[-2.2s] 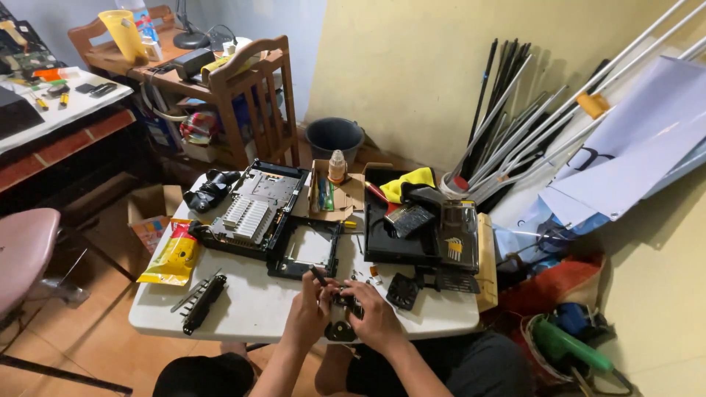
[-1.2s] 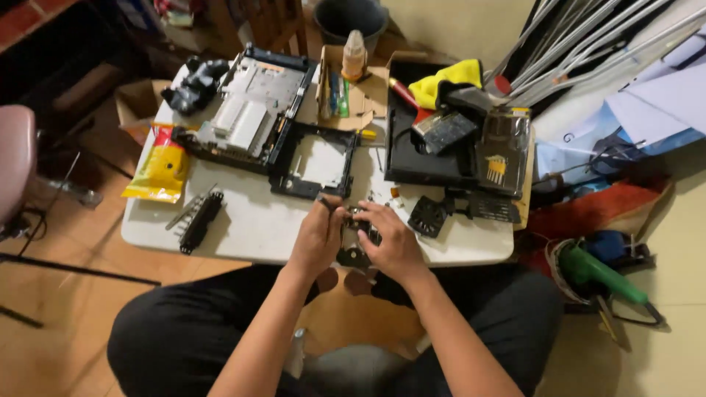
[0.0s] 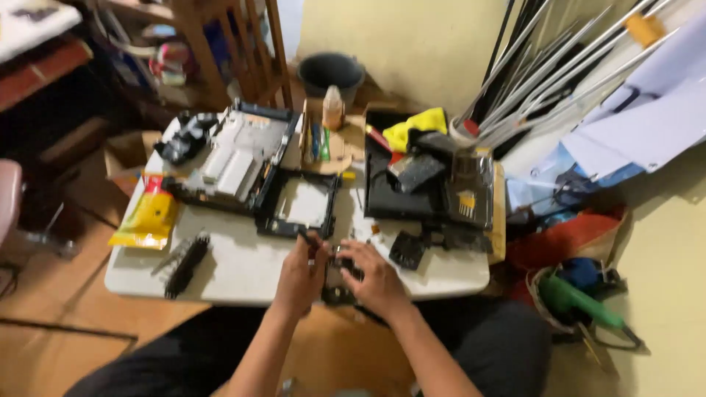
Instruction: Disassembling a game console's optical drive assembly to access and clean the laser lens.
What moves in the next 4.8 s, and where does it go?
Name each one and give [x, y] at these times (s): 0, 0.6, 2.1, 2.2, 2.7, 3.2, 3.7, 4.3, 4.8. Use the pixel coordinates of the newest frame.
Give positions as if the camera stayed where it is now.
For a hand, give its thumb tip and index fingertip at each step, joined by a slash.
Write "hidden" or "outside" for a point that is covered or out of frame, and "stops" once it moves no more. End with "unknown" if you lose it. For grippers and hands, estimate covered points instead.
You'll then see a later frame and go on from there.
slim black screwdriver: [310, 243] [306, 238] [320, 236] [316, 236] [319, 239] [325, 234] [328, 234] [320, 235] [306, 230]
left hand: [326, 247]/[322, 247] [323, 242]/[319, 242] [324, 246]/[328, 235] [320, 247]/[327, 240] [325, 255]/[305, 218] [331, 245]/[324, 213] [331, 244]/[328, 215] [328, 245]/[321, 230] [318, 244]/[306, 227]

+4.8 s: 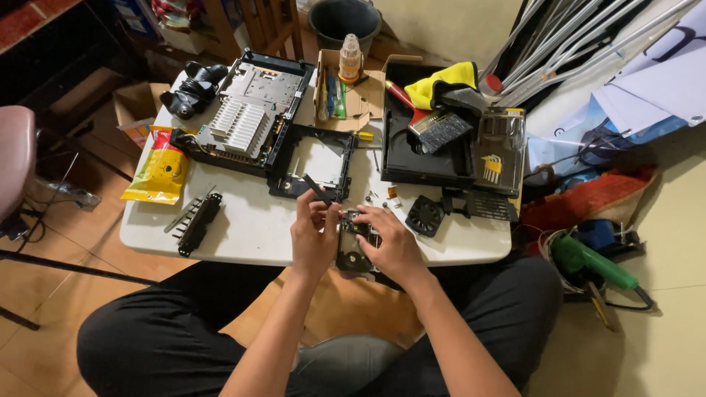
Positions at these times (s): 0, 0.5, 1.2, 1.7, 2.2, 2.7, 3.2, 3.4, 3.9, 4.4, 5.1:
optical drive laser assembly: [355, 241] [356, 241] [356, 240] [358, 240] [358, 240] [360, 227] [355, 222] [353, 223] [354, 230] [354, 230] [345, 240]
slim black screwdriver: [320, 193] [322, 191] [320, 193] [312, 194] [334, 229] [325, 216] [327, 209] [328, 208] [329, 213] [329, 215] [327, 222]
left hand: [332, 208]/[319, 190] [334, 208]/[322, 191] [332, 208]/[320, 191] [325, 209]/[315, 191] [346, 244]/[331, 240] [344, 231]/[339, 217] [340, 219]/[339, 209] [337, 220]/[338, 211] [334, 222]/[336, 216] [336, 223]/[338, 214] [328, 228]/[330, 220]
right hand: [358, 238]/[354, 223] [358, 238]/[358, 221] [359, 235]/[364, 222] [367, 244]/[363, 235] [387, 250]/[388, 239] [374, 221]/[385, 212] [372, 209]/[376, 209] [369, 217]/[375, 209] [375, 230]/[374, 215] [373, 232]/[375, 217] [362, 247]/[368, 239]

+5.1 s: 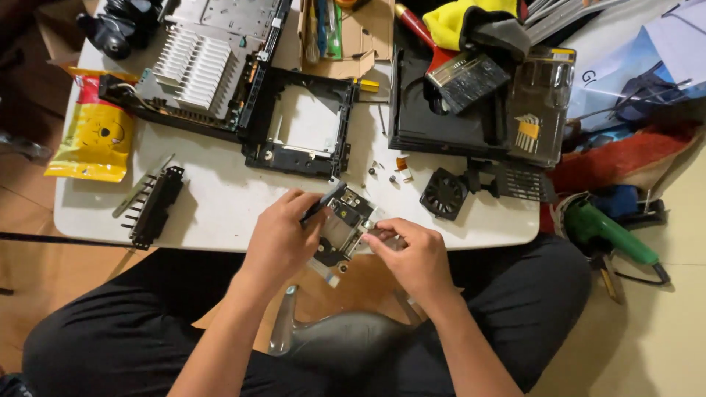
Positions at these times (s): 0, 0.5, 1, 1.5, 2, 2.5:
optical drive laser assembly: [345, 227] [343, 231] [350, 219] [349, 218] [348, 215] [359, 215]
slim black screwdriver: [322, 204] [316, 215] [289, 195] [311, 213] [302, 205] [296, 183]
left hand: [324, 212]/[326, 202] [323, 225]/[323, 215] [305, 206]/[308, 199] [319, 219]/[318, 214] [315, 212]/[315, 211] [299, 190]/[303, 157]
right hand: [366, 236]/[373, 227] [369, 231]/[375, 220] [379, 227]/[380, 209] [369, 226]/[376, 209] [363, 229]/[373, 195] [377, 231]/[380, 193]

